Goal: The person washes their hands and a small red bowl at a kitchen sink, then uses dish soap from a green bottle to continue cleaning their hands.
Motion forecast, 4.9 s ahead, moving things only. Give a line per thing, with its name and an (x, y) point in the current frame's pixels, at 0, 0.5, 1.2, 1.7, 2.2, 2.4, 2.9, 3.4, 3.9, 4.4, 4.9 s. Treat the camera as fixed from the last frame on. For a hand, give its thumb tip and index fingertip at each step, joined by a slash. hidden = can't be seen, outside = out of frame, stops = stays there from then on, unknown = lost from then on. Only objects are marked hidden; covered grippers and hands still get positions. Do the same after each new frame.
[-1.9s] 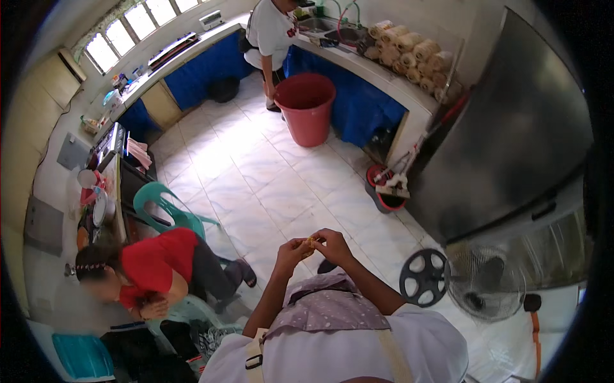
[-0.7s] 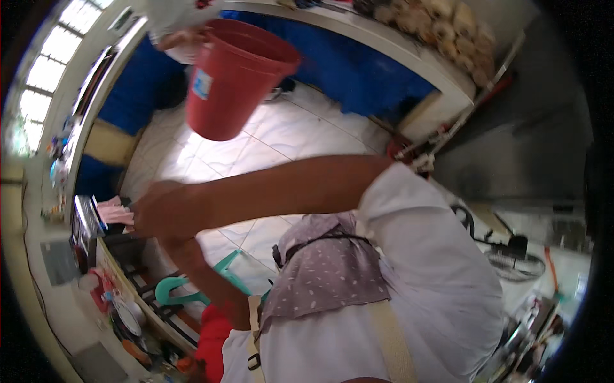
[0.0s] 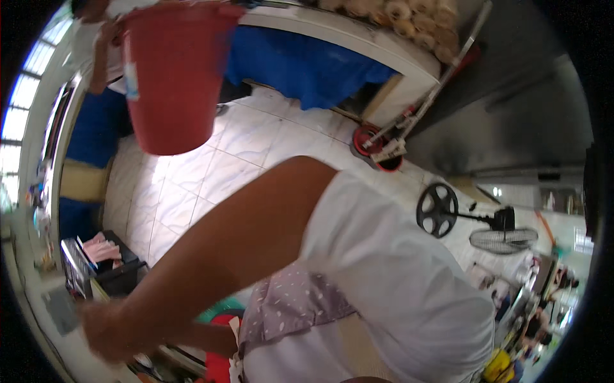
bit of yellow dough: hidden (249, 199) (282, 149) (298, 67) outside outside outside outside stops
left hand: (150, 269)/(146, 260) (237, 207)/(243, 199) (258, 156)/(277, 152) (238, 96)/(258, 98) (222, 35)/(238, 37) (231, 24)/(244, 26) (232, 5)/(243, 11) outside stops
right hand: (127, 317)/(124, 315) (249, 197)/(247, 192) (284, 150)/(281, 143) (299, 64)/(299, 59) outside outside outside outside (283, 0)/(284, 4) (279, 12)/(285, 13) (282, 5)/(285, 7)

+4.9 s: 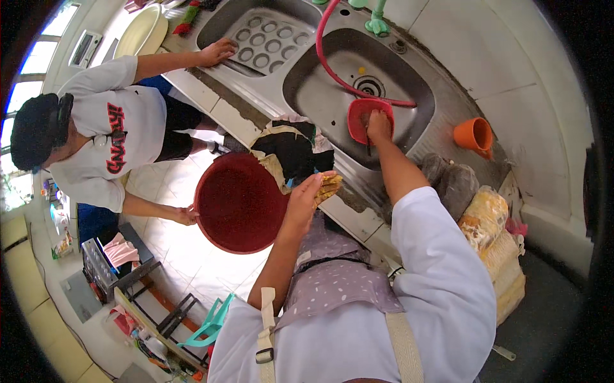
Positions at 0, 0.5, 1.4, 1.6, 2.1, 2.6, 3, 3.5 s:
small red bowl: (369, 121) (369, 121) (372, 124) (370, 123) (371, 116) (375, 129) (373, 129) (378, 134)
left hand: (318, 176)/(333, 175) (323, 163)/(337, 163) (343, 125)/(351, 129) (345, 114)/(352, 117) (350, 95)/(358, 100) (365, 111)/(373, 116) (355, 107)/(361, 105) (369, 102)/(374, 104)
right hand: (371, 115)/(375, 116) (371, 117)/(373, 120) (370, 118)/(373, 120) (368, 120)/(372, 126) (355, 104)/(353, 102) (377, 116)/(378, 122) (368, 113)/(363, 110) (369, 107)/(362, 115)

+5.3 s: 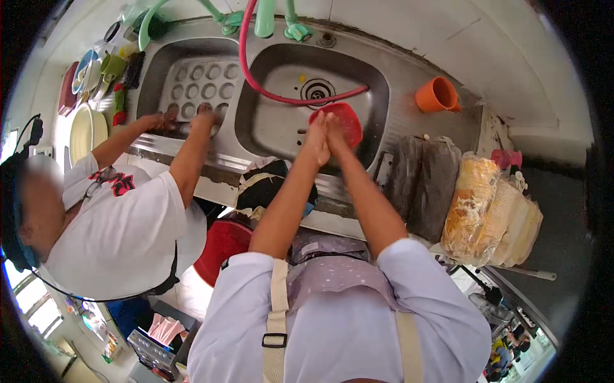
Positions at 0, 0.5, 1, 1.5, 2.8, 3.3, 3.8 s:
small red bowl: (338, 126) (323, 125) (328, 126) stops
left hand: (323, 118)/(337, 116) (278, 121)/(286, 120) (242, 98)/(262, 92) (200, 96)/(217, 99) (270, 111)/(279, 99) (276, 100)/(282, 98) (251, 115)/(259, 106)
right hand: (316, 119)/(316, 121) (323, 129)/(323, 128) (319, 126)/(325, 125) (323, 118)/(325, 119) (285, 110)/(275, 113) (298, 92)/(304, 81) (281, 99)/(271, 101)

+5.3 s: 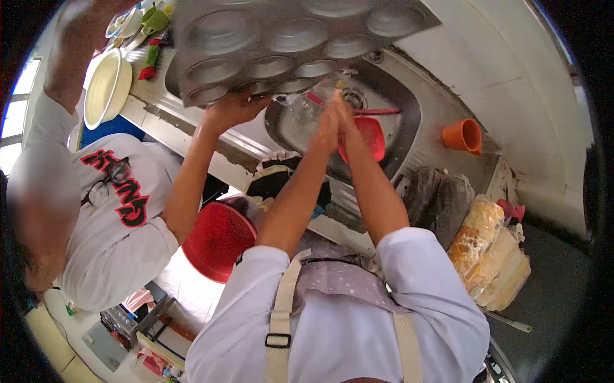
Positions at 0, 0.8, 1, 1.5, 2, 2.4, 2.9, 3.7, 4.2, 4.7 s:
left hand: (333, 99)/(343, 99) (342, 103)/(351, 105) (330, 107)/(332, 111) (337, 92)/(350, 94) (328, 103)/(352, 105) (320, 107)/(328, 105) (327, 114)/(330, 113) (327, 133)/(318, 120) (314, 136)/(321, 140) (317, 142)/(321, 137)
right hand: (336, 91)/(327, 97) (341, 109)/(337, 107) (325, 126)/(329, 106) (342, 105)/(351, 96) (338, 109)/(336, 114) (350, 110)/(354, 97) (345, 121)/(355, 104) (342, 116)/(346, 103) (328, 106)/(330, 94) (356, 101)/(356, 93)

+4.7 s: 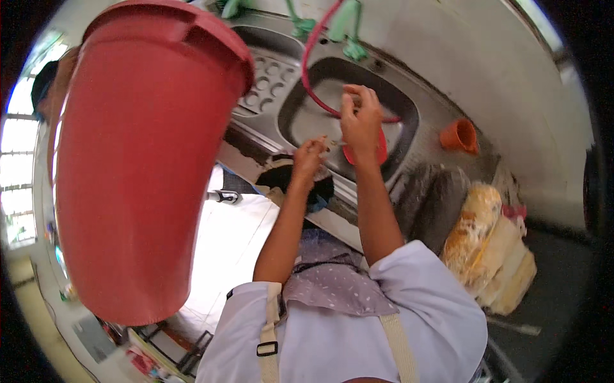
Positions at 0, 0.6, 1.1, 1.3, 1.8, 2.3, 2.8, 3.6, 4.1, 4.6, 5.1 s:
green dish soap bottle: (227, 2) (227, 2) (227, 2) (227, 2) (227, 2) (227, 2) (227, 2) outside outside outside (235, 26)
left hand: (321, 140)/(324, 138) (313, 139)/(314, 142) (333, 145)/(328, 140) (336, 140)/(334, 141) (329, 130)/(324, 120) (309, 118)/(309, 115) (241, 103)/(248, 103) (210, 141)/(216, 129) (204, 138)/(212, 123) (210, 143)/(218, 128) (212, 138)/(220, 124)
right hand: (350, 98)/(350, 92) (331, 148)/(334, 144) (361, 138)/(365, 136) (359, 139)/(363, 137) (359, 135)/(362, 132) (330, 124)/(330, 121) (253, 82)/(255, 80) (223, 10)/outside (225, 6)/outside (218, 7)/outside (225, 33)/(238, 18)

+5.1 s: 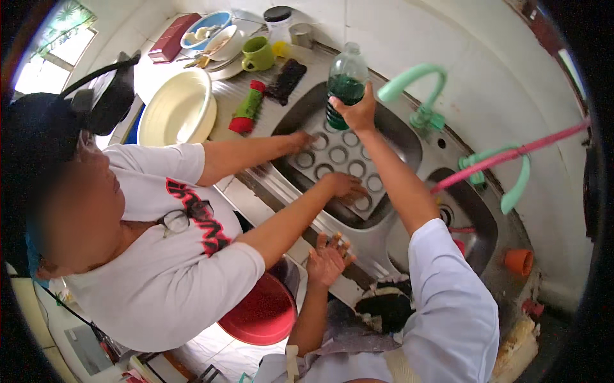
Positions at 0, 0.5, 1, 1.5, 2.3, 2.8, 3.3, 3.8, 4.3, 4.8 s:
green dish soap bottle: (345, 88) (415, 210) (450, 307) (452, 318) (460, 317) (461, 297) (503, 229) (517, 193) (524, 207) (524, 207)
left hand: (309, 251)/(322, 234) (334, 240)/(354, 230) (421, 238)/(442, 232) (433, 243)/(453, 237) (445, 242)/(462, 239) (446, 237)/(462, 232) (441, 232)/(453, 228) (435, 235)/(448, 234) (449, 239)/(462, 238) (454, 252)/(455, 246)
right hand: (335, 97)/(355, 80) (400, 215)/(419, 186) (443, 316)/(450, 279) (446, 324)/(453, 289) (453, 322)/(460, 291) (450, 306)/(469, 272) (497, 220)/(511, 216) (507, 182)/(527, 190) (450, 231)/(459, 224) (457, 266)/(460, 247)

